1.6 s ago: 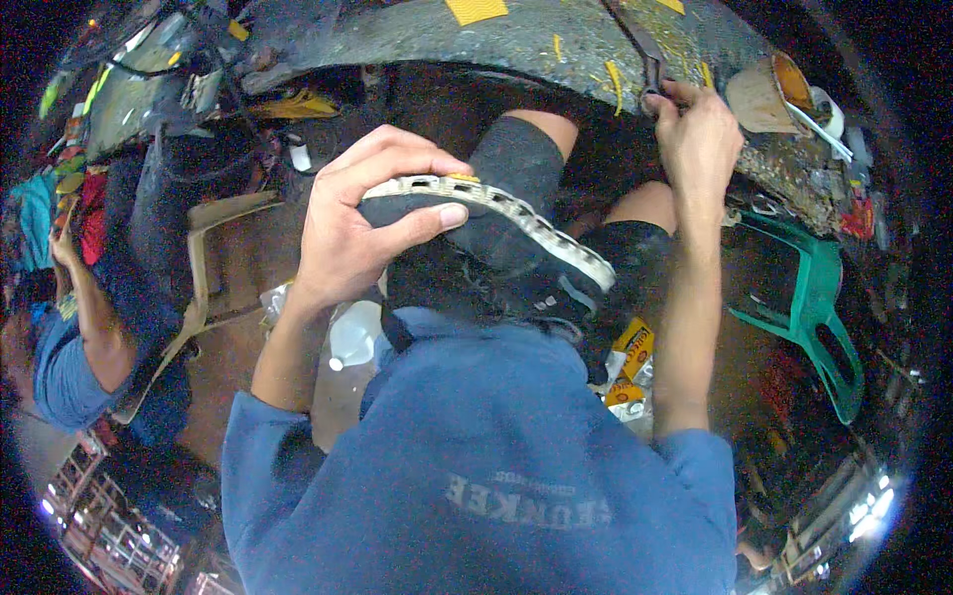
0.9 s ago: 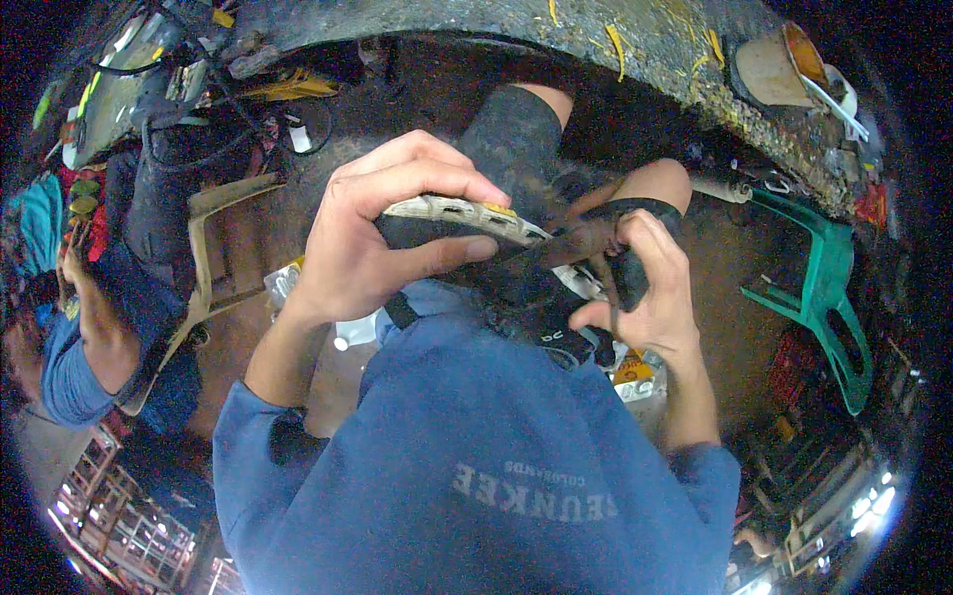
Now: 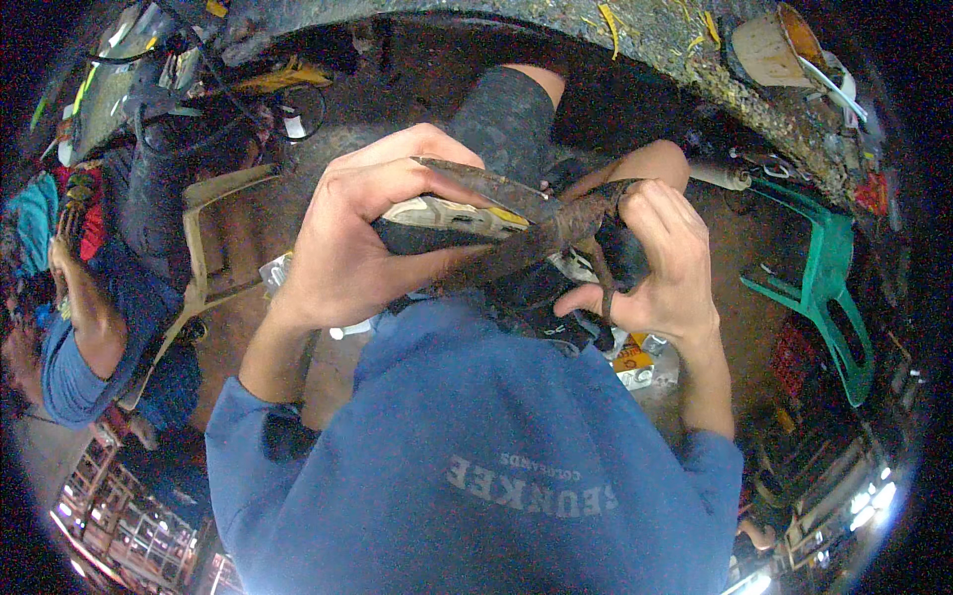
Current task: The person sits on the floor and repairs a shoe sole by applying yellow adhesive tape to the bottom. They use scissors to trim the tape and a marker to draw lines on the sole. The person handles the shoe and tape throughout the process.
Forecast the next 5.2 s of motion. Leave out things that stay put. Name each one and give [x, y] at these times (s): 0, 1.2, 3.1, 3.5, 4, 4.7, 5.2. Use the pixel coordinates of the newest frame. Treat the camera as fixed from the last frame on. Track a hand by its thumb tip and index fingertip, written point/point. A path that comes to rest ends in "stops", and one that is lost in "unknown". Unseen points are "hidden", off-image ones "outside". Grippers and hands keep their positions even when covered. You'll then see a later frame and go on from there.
dark sneaker with white sole: [499, 250] [505, 264] [546, 147] [566, 151] [578, 169] [633, 198] [629, 201]
large rusty metal scissors: [566, 223] [575, 231] outside stops
small yellow ribbed sole patch: [508, 217] [521, 224] [513, 145] [534, 147] [547, 174] [622, 217] [616, 224]
left hand: [461, 257]/[473, 206] [489, 269]/[489, 221] [470, 190]/[509, 162] [511, 187]/[527, 160] [533, 200]/[563, 147] [586, 240]/[571, 180] [587, 246]/[576, 226]
right hand: [563, 306]/[616, 213] [572, 295]/[627, 245] [498, 214]/[522, 85] [510, 190]/[615, 119] [560, 171]/[610, 119] [632, 216]/[685, 176] [626, 224]/[689, 181]

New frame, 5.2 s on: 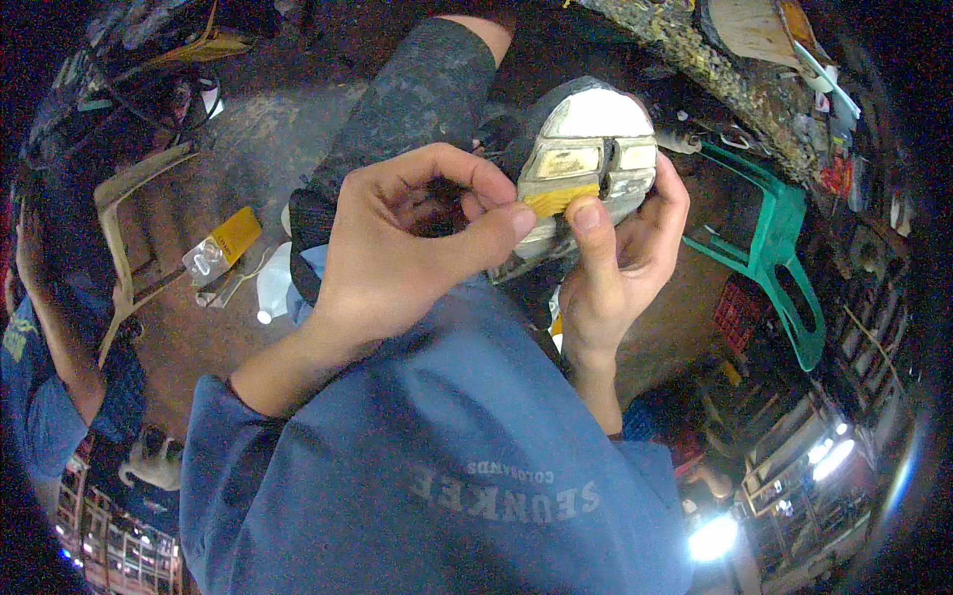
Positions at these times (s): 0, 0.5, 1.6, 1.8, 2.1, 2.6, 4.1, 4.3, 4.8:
dark sneaker with white sole: [578, 176] [572, 178] [517, 135] [507, 120] [520, 128] stops
large rusty metal scissors: outside outside outside outside outside outside [660, 16] [647, 16] [636, 14]
small yellow ribbed sole patch: [558, 199] [540, 191] [469, 76] [489, 18] [518, 13] outside outside stops
left hand: [522, 227]/[508, 202] [507, 213]/[481, 184] [466, 88]/[444, 69] [462, 17]/outside [509, 8]/outside outside outside outside outside
right hand: [571, 200]/[648, 150] [547, 197]/[646, 157] [534, 114]/[578, 70] [520, 93]/[567, 62] [624, 33]/[651, 18] outside [594, 190]/[681, 77] [586, 174]/[677, 84] [580, 199]/[683, 86]

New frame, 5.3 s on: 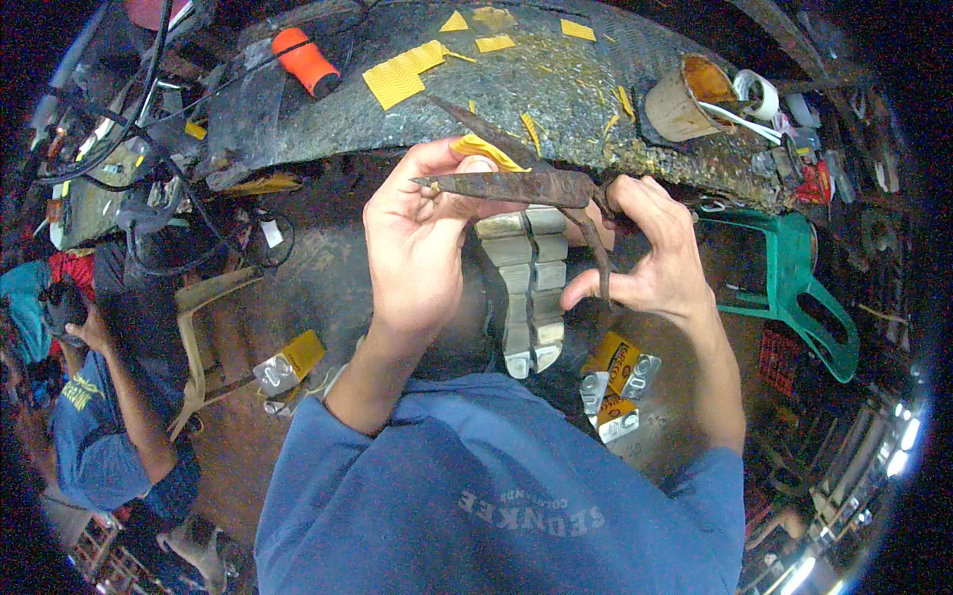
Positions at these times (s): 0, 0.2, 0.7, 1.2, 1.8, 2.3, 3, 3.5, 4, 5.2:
large rusty metal scissors: [563, 187] [565, 180] [575, 175] [578, 172] [584, 170] [579, 166] [575, 160] [574, 80] stops
small yellow ribbed sole patch: [488, 152] [485, 143] [501, 138] [513, 146] [526, 154] [527, 159] [527, 160] [506, 146] [497, 202] [543, 264]
left hand: [478, 182]/[476, 149] [474, 183]/[474, 138] [484, 179]/[487, 131] [500, 161]/[511, 137] [513, 155]/[525, 141] [512, 165]/[522, 145] [507, 149]/[516, 136] [489, 144]/[489, 120] [489, 221]/[477, 194] [514, 254]/[493, 183]
right hand: [566, 297]/[615, 223] [565, 286]/[614, 225] [559, 290]/[619, 219] [567, 273]/[627, 229] [567, 266]/[628, 224] [560, 267]/[613, 209] [560, 255]/[618, 212] [567, 126]/[609, 118] [530, 204]/[527, 195] [570, 266]/[569, 266]

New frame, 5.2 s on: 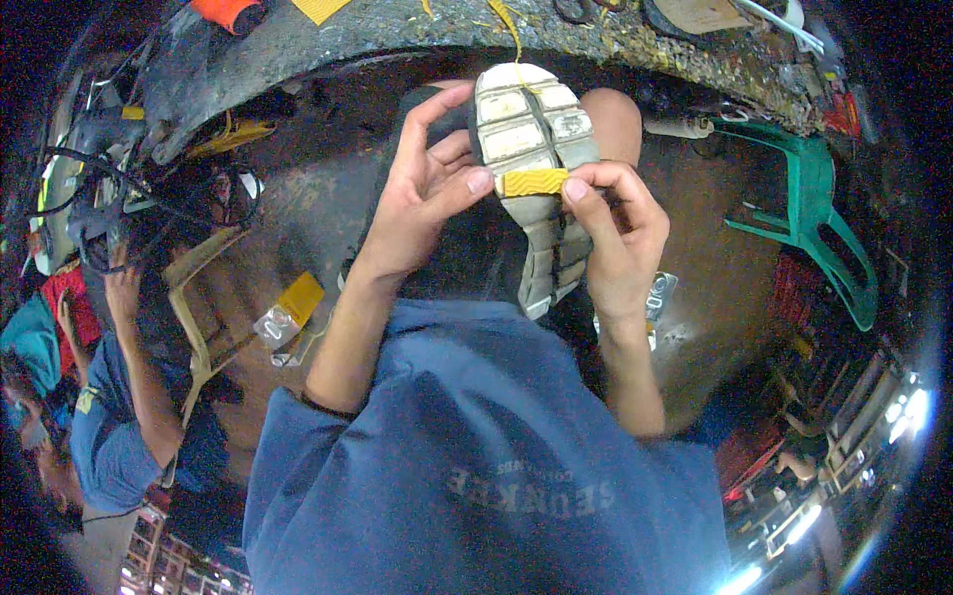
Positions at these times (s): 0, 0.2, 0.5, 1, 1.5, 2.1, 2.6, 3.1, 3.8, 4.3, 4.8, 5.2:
dark sneaker with white sole: [539, 178] [536, 180] [536, 180] [533, 173] [528, 168] [514, 196] [512, 200] [507, 203] [518, 199] [513, 207] [519, 209] [529, 211]
small yellow ribbed sole patch: [533, 181] [532, 186] [527, 185] [524, 189] [520, 186] [511, 216] [505, 219] [497, 215] [508, 213] [496, 193] [496, 198] [501, 208]
left hand: [493, 172]/[461, 88] [500, 194]/[459, 89] [500, 199]/[459, 87] [501, 208]/[454, 84] [503, 203]/[445, 85] [492, 233]/[425, 113] [476, 249]/[420, 115] [478, 233]/[421, 115] [481, 230]/[432, 112] [461, 211]/[434, 114] [465, 203]/[437, 118] [475, 216]/[440, 123]
right hand: [568, 182]/[568, 182] [566, 186]/[567, 185] [559, 182]/[564, 182] [552, 187]/[565, 191] [550, 184]/[565, 184] [551, 223]/[554, 200] [544, 222]/[544, 205] [536, 227]/[537, 201] [527, 226]/[549, 203] [517, 207]/[545, 178] [536, 207]/[551, 178] [541, 204]/[582, 119]

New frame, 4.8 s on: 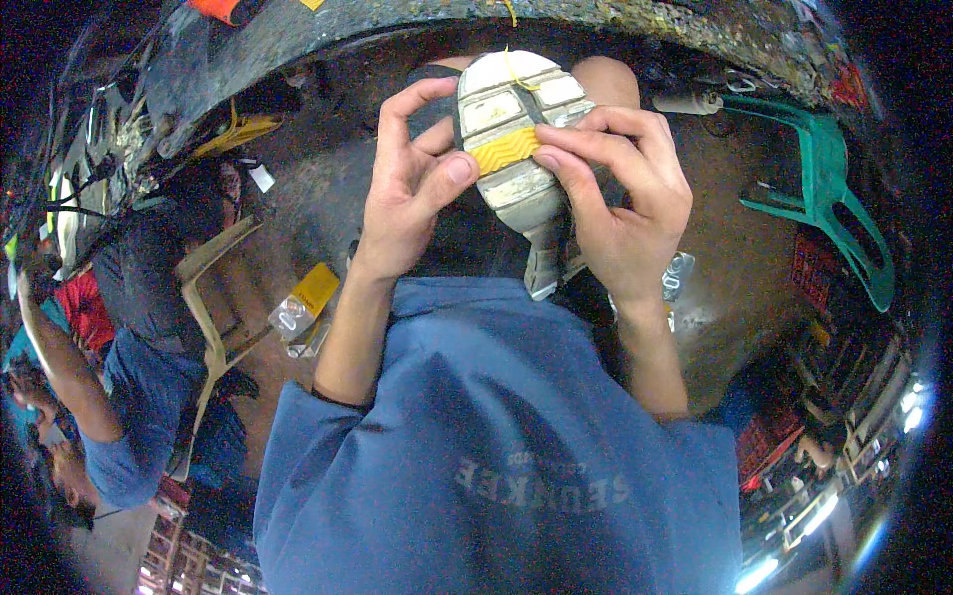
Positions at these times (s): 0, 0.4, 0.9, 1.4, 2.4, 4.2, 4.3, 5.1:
dark sneaker with white sole: [529, 167] [539, 167] [566, 173] [563, 172] [545, 166] [530, 173] [530, 174] [563, 169]
small yellow ribbed sole patch: [503, 150] [508, 158] [541, 171] [536, 172] [509, 146] [484, 183] [484, 183] [531, 155]
left hand: [472, 156]/[440, 79] [483, 167]/[443, 82] [519, 196]/[478, 94] [512, 197]/[479, 100] [488, 171]/[466, 127] [486, 191]/[431, 164] [487, 192]/[432, 166] [534, 177]/[485, 118]
right hand: [544, 158]/[557, 126] [549, 153]/[583, 67] [577, 172]/[607, 90] [573, 171]/[608, 87] [545, 147]/[577, 72] [522, 197]/[574, 98] [523, 197]/[576, 99] [569, 148]/[605, 89]

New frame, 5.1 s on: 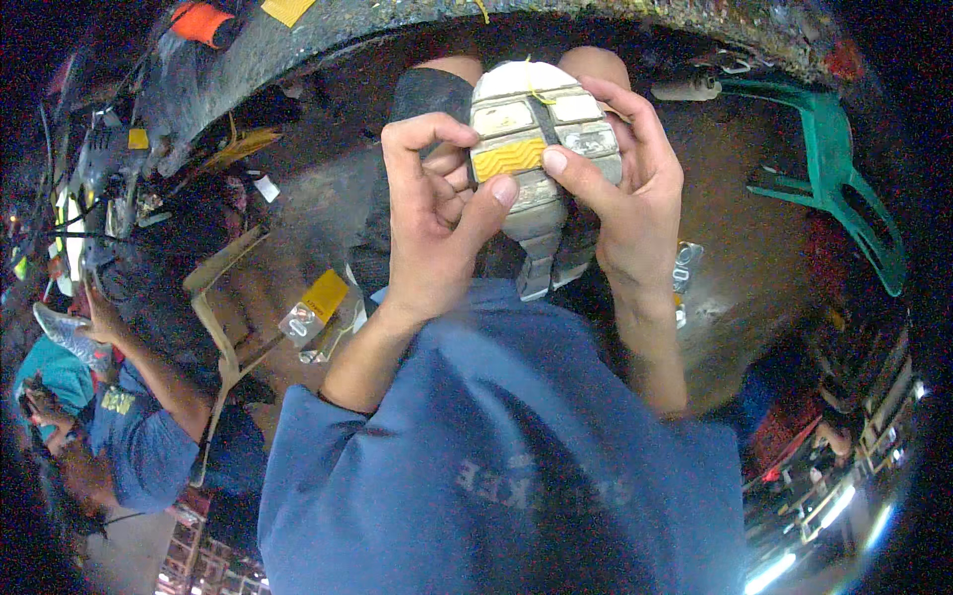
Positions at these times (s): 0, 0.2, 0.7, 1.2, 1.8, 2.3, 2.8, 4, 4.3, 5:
dark sneaker with white sole: [542, 171] [553, 172] [571, 173] [566, 171] [551, 164] [556, 161] [552, 162] [528, 161] [528, 161] [542, 161]
small yellow ribbed sole patch: [508, 159] [530, 159] [556, 164] [547, 163] [537, 117] [534, 152] [533, 151] [510, 151] [517, 148] [589, 149]
left hand: [512, 182]/[457, 126] [519, 178]/[464, 116] [543, 192]/[493, 121] [535, 193]/[489, 122] [489, 160]/[483, 91] [497, 152]/[488, 81] [504, 160]/[482, 83] [479, 168]/[448, 86] [478, 164]/[449, 86] [487, 156]/[485, 113]
right hand: [547, 149]/[583, 83] [564, 154]/[597, 88] [586, 161]/[614, 92] [580, 158]/[608, 91] [564, 139]/[570, 115] [570, 156]/[562, 136] [565, 158]/[569, 134] [544, 162]/[547, 129] [557, 156]/[568, 134] [600, 153]/[600, 115]

